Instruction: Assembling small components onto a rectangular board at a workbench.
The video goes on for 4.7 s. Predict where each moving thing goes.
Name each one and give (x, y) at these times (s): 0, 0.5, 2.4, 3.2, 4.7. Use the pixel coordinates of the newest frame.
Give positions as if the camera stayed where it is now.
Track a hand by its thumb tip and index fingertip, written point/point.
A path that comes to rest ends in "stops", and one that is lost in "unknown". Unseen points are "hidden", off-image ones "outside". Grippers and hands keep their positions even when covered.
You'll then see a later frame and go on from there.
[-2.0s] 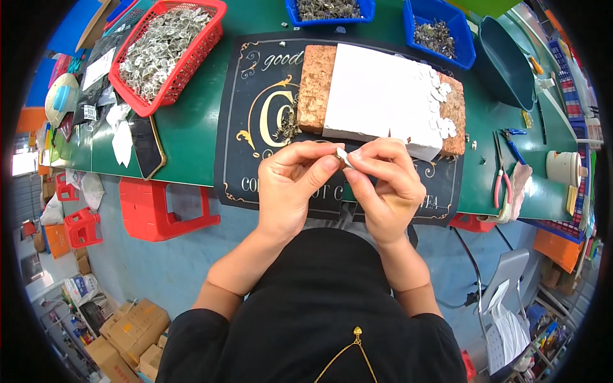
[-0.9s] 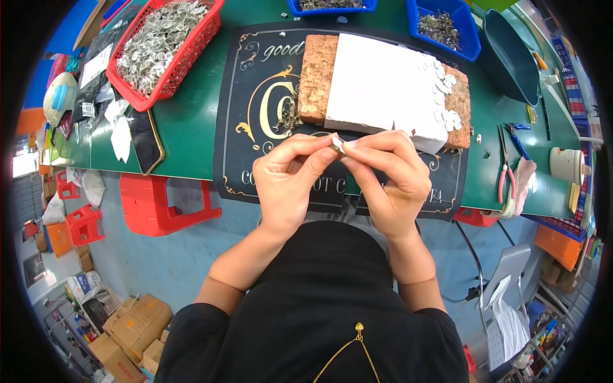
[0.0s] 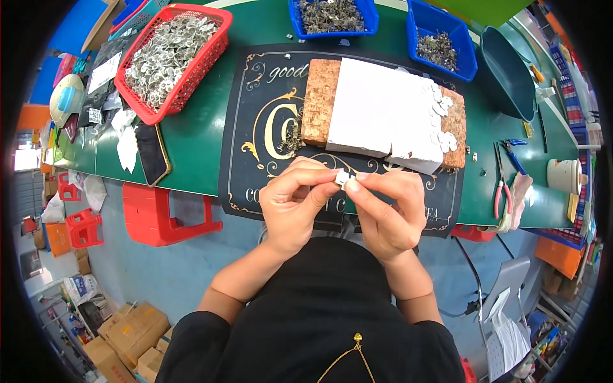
small white flat piece: (342, 178) (336, 177) (373, 155) (370, 147) hidden
left hand: (338, 189)/(335, 175) (334, 184)/(332, 167) (364, 174)/(364, 151) (368, 153)/(364, 127) (149, 97)/(139, 94)
right hand: (349, 193)/(347, 184) (346, 190)/(345, 181) (379, 166)/(387, 161) (383, 155)/(387, 148) (478, 165)/(480, 156)

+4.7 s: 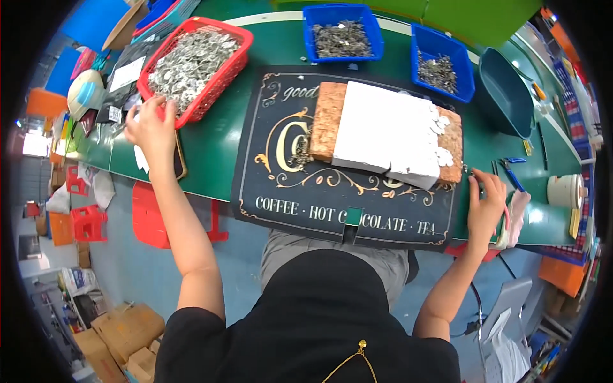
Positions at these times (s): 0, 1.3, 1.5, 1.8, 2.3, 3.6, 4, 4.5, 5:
small white flat piece: hidden hidden hidden hidden (399, 175) (381, 194) (367, 164) (366, 161) (343, 189)
small dark metal clip: (466, 170) (417, 191) (427, 198) (434, 192) (407, 189) hidden hidden hidden hidden
left hand: (169, 103)/(159, 99) (340, 44)/(340, 38) (365, 54)/(367, 48) (416, 111)/(416, 102) (391, 172)/(394, 169) (364, 198)/(375, 184) (363, 170)/(373, 137) (351, 165)/(355, 141) (282, 165)/(277, 160)
right hand: (475, 180)/(477, 172) (419, 205)/(419, 190) (428, 202)/(425, 189) (432, 195)/(428, 178) (414, 195)/(419, 184) (380, 201)/(385, 193) (378, 173)/(377, 168) (381, 166)/(380, 161) (351, 195)/(347, 184)

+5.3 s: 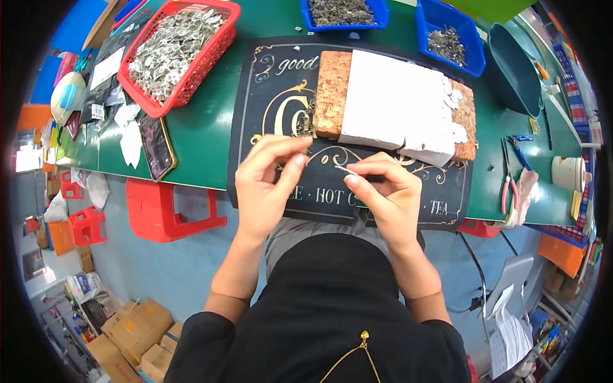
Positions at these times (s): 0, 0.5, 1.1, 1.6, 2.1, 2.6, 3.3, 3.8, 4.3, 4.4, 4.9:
small white flat piece: (344, 169) (344, 169) (342, 166) (368, 168) (377, 143) (377, 139) (369, 157) hidden hidden hidden hidden
small white flat piece: hidden hidden hidden hidden hidden hidden hidden hidden (430, 146) (425, 147) (403, 167)
small dark metal clip: hidden hidden hidden hidden hidden hidden hidden (453, 160) (464, 167) (467, 167) (431, 182)
left hand: (303, 158)/(302, 139) (334, 178)/(342, 169) (330, 174)/(343, 163) (357, 177)/(360, 159) (369, 148)/(373, 120) (369, 139)/(375, 115) (356, 154)/(361, 139) (173, 72)/(165, 57) (420, 154)/(431, 137) (413, 155)/(425, 141) (386, 173)/(392, 163)
right hand: (347, 178)/(348, 168) (351, 179)/(350, 169) (348, 178)/(347, 167) (373, 178)/(377, 168) (390, 155)/(390, 144) (392, 146)/(393, 137) (391, 164)/(393, 157) (455, 170)/(464, 165) (466, 175)/(467, 163) (468, 177)/(467, 165) (434, 188)/(438, 176)

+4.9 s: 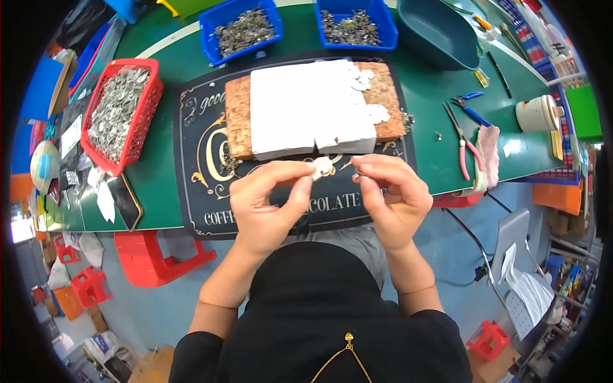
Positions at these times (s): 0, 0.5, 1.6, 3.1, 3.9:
small white flat piece: (322, 167) (316, 176) (299, 181) (288, 186) (282, 175)
small dark metal clip: (356, 172) (326, 169) (300, 184) hidden hidden
left hand: (307, 177)/(307, 166) (307, 188)/(300, 166) (290, 187)/(286, 178) (214, 159)/(214, 146) (224, 157)/(223, 146)
right hand: (363, 177)/(361, 164) (327, 179)/(327, 172) (303, 194)/(304, 180) (300, 188)/(296, 179) (293, 181)/(290, 176)

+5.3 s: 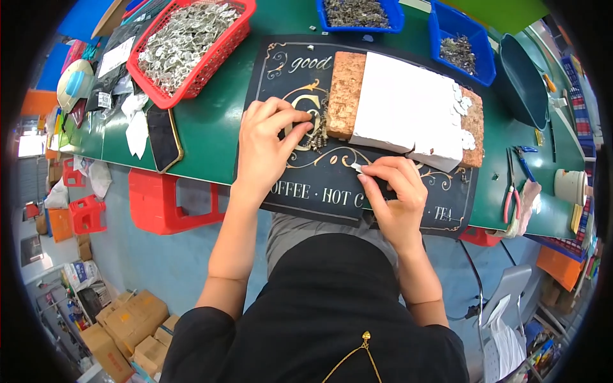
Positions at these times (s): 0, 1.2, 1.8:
small white flat piece: (357, 167) (434, 159) (385, 175)
left hand: (302, 127)/(303, 116) (367, 207)/(372, 192) (374, 180)/(384, 166)
right hand: (366, 176)/(368, 170) (433, 168)/(438, 162) (390, 185)/(390, 176)

